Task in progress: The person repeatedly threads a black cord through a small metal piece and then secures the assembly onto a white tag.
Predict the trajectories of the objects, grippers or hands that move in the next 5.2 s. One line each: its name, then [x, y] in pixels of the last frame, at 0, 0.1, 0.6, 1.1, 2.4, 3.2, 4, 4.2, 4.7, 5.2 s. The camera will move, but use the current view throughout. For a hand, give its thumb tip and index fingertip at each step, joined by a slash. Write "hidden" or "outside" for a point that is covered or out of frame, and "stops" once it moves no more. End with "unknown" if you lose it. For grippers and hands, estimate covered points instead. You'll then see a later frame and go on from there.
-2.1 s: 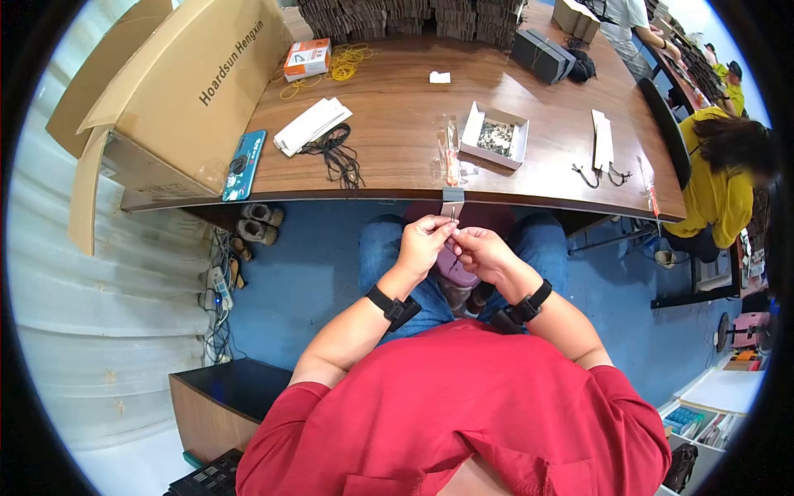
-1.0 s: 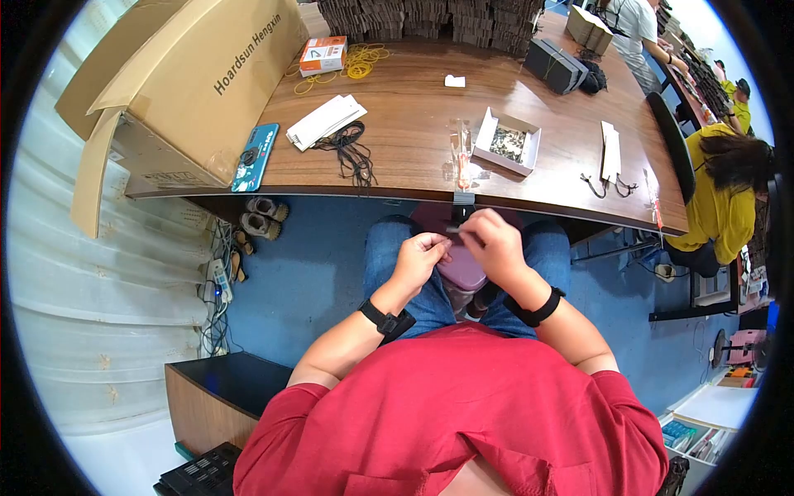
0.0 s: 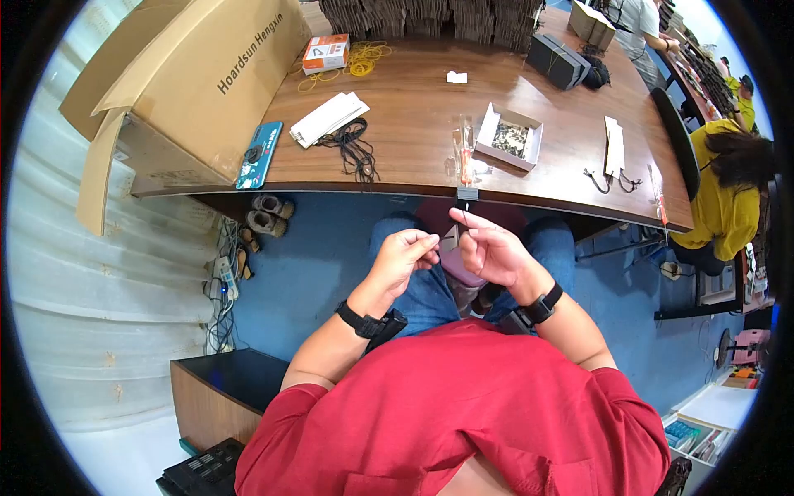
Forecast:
white paper tag: [449, 241] [450, 245] [455, 231] [465, 272] [616, 145] stops
black cord: [448, 237] [452, 240] [457, 233] [488, 241] [617, 181] stops
white paper tag: hidden hidden hidden hidden [329, 114] [463, 230] [467, 207] stops
black cord: hidden hidden hidden hidden hidden hidden [364, 178] [383, 186] [392, 192] [402, 217]
left hand: [432, 237]/[436, 244] [436, 232]/[441, 238] [438, 241]/[455, 233] [467, 255]/[475, 252] [315, 137]/[310, 129] [416, 229]/[413, 221] [370, 194]/[363, 191] [387, 212]/[383, 205] [385, 192]/[379, 158] [375, 177]/[363, 147]
right hand: [474, 227]/[452, 214] [462, 243]/[441, 229] [460, 240]/[460, 232] [506, 219]/[508, 221] [581, 189]/[593, 167] [472, 232]/[473, 231] [426, 241]/[424, 241] [400, 204]/[394, 210] [404, 201]/[400, 213] [430, 242]/[430, 251]

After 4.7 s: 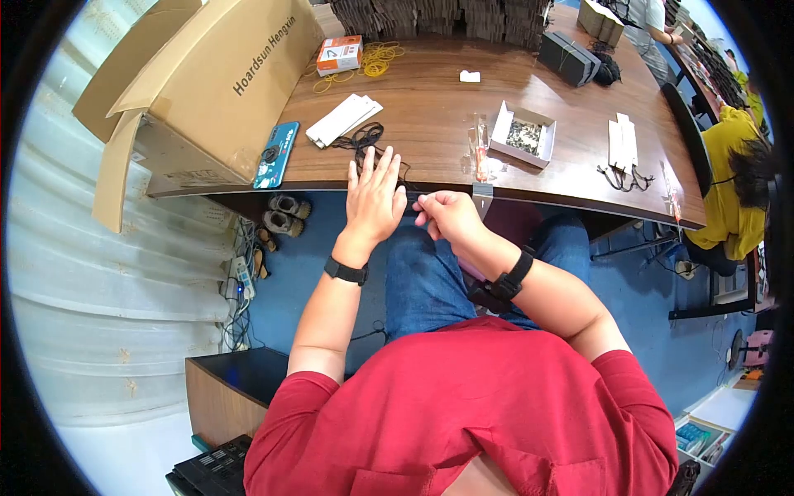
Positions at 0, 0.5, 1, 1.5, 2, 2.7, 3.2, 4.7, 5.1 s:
black cord: [408, 190] [419, 214] [511, 238] [499, 215] [483, 202] [481, 198] [486, 200] [483, 205] [456, 243]
small metal piece: hidden hidden hidden hidden hidden [510, 165] [493, 193] [484, 201] [458, 261]
left hand: [401, 189]/[395, 157] [392, 176]/[379, 146] [451, 195]/[451, 169] [498, 207]/[498, 210] [479, 197]/[481, 202] [476, 194]/[479, 196] [476, 197]/[481, 197] [480, 205]/[480, 203] [450, 186]/[452, 187]
right hand: [421, 198]/[416, 210] [446, 238]/[447, 247] [524, 242]/[527, 241] [521, 184]/[520, 188] [531, 139]/[529, 142] [520, 163]/[513, 163] [506, 190]/[500, 190] [488, 200]/[488, 200] [464, 256]/[456, 256]

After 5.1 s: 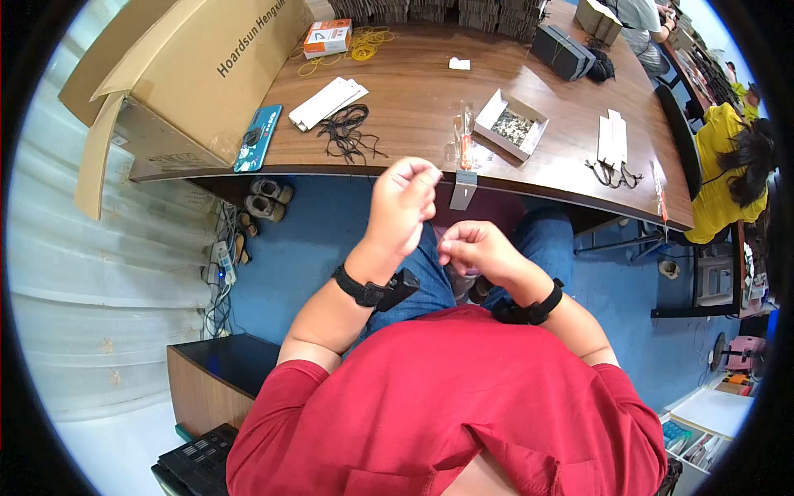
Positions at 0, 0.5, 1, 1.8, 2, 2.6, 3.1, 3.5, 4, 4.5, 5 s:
black cord: [437, 232] [462, 238] [453, 226] [468, 212] [468, 213] [473, 212] [472, 212] [475, 208] [472, 206] [477, 201] [470, 208]
small metal piece: [439, 250] [488, 248] hidden hidden hidden hidden hidden hidden hidden hidden hidden
left hand: [433, 173]/[434, 175] [356, 156]/[356, 156] [454, 201]/[456, 201] [466, 215]/[467, 213] [466, 215]/[466, 214] [467, 214]/[463, 215] [465, 212]/[462, 213] [463, 208]/[456, 213] [465, 203]/[468, 205] [457, 191]/[460, 199] [470, 215]/[473, 210]
right hand: [445, 245]/[437, 245] [490, 250]/[488, 253] [463, 228]/[457, 186] [491, 191]/[486, 197] [482, 225]/[480, 196] [485, 215]/[487, 206] [484, 213]/[483, 203] [489, 212]/[495, 209] [478, 217]/[482, 214] [491, 210]/[495, 207] [482, 209]/[485, 203]

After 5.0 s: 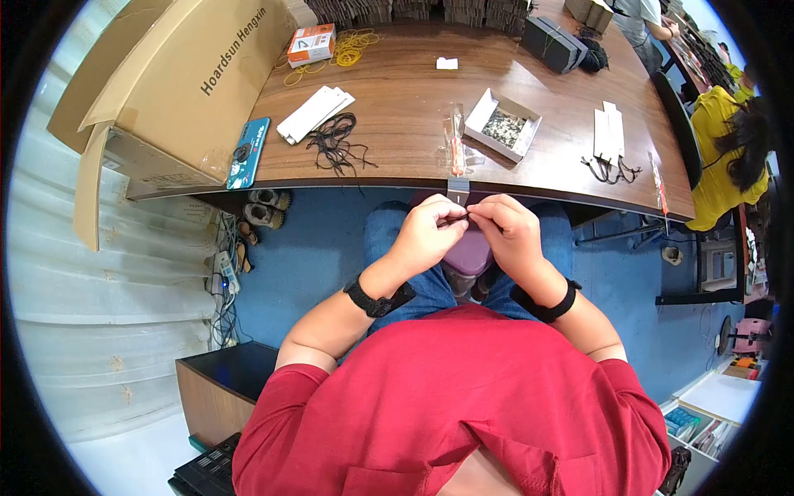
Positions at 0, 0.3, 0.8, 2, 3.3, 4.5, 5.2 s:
black cord: [463, 217] [464, 218] [465, 216] [467, 222] [471, 212] [477, 216] [485, 228]
left hand: [463, 223]/[466, 218] [463, 220]/[466, 221] [453, 202]/[461, 207] [467, 226]/[470, 224] [462, 214]/[466, 212] [469, 219]/[473, 213] [482, 230]/[485, 224]
right hand: [474, 217]/[477, 211] [474, 220]/[475, 213] [474, 230]/[476, 227] [479, 217]/[485, 235] [480, 216]/[483, 211] [496, 219]/[490, 218] [495, 225]/[492, 229]

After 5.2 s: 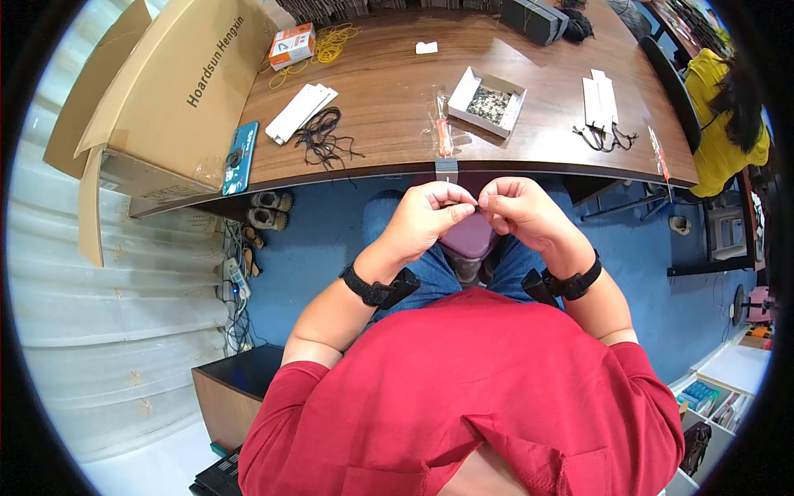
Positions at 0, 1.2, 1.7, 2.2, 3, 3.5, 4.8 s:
black cord: [474, 206] [468, 199] [468, 190] [471, 191] [463, 192] [445, 212] [451, 193]
left hand: [471, 208]/[474, 201] [462, 201]/[460, 199] [462, 196]/[462, 190] [462, 199]/[463, 194] [427, 198]/[427, 200] [443, 205]/[442, 210] [450, 195]/[451, 192]
right hand: [483, 202]/[482, 206] [479, 191]/[480, 202] [481, 185]/[475, 193] [484, 195]/[484, 190] [499, 190]/[501, 188] [453, 213]/[453, 206] [450, 204]/[449, 203]

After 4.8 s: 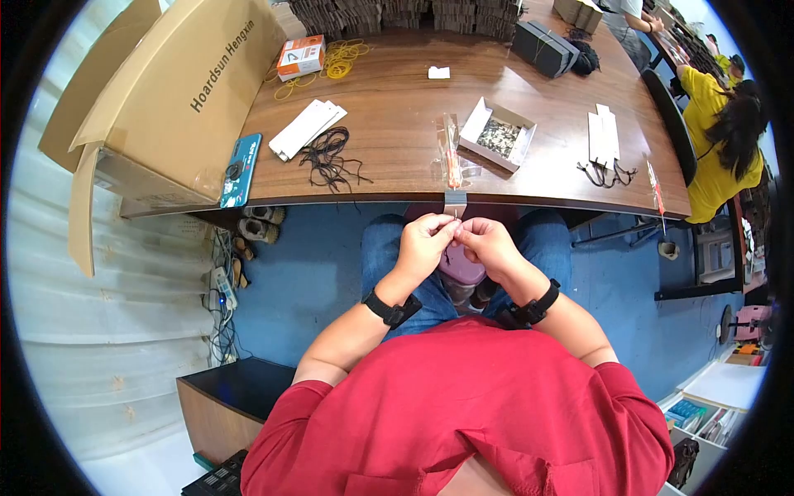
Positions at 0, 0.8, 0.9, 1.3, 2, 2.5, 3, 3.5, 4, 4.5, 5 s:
white paper tag: [454, 211] [449, 216] [443, 219] [442, 247] [441, 248] [449, 247] [467, 241] [479, 260] [475, 252] [597, 123] [605, 138]
black cord: [457, 224] [453, 224] [452, 226] [443, 249] [437, 250] [452, 245] [474, 258] [516, 240] [529, 258] [607, 176] [611, 178]
left hand: [457, 226]/[457, 223] [447, 229]/[448, 226] [449, 235]/[451, 235] [444, 251]/[450, 252] [423, 244]/[429, 253] [434, 229]/[446, 232] [435, 233]/[456, 238] [486, 271]/[485, 247] [483, 264]/[501, 236] [371, 170]/[359, 143] [298, 155]/[285, 148]
right hand: [455, 235]/[454, 233] [462, 221]/[464, 212] [461, 224]/[462, 214] [453, 244]/[455, 235] [458, 243]/[438, 227] [457, 251]/[444, 227] [472, 237]/[467, 231] [537, 205]/[537, 199] [548, 230]/[555, 203] [624, 160]/[615, 161] [542, 197]/[547, 174]

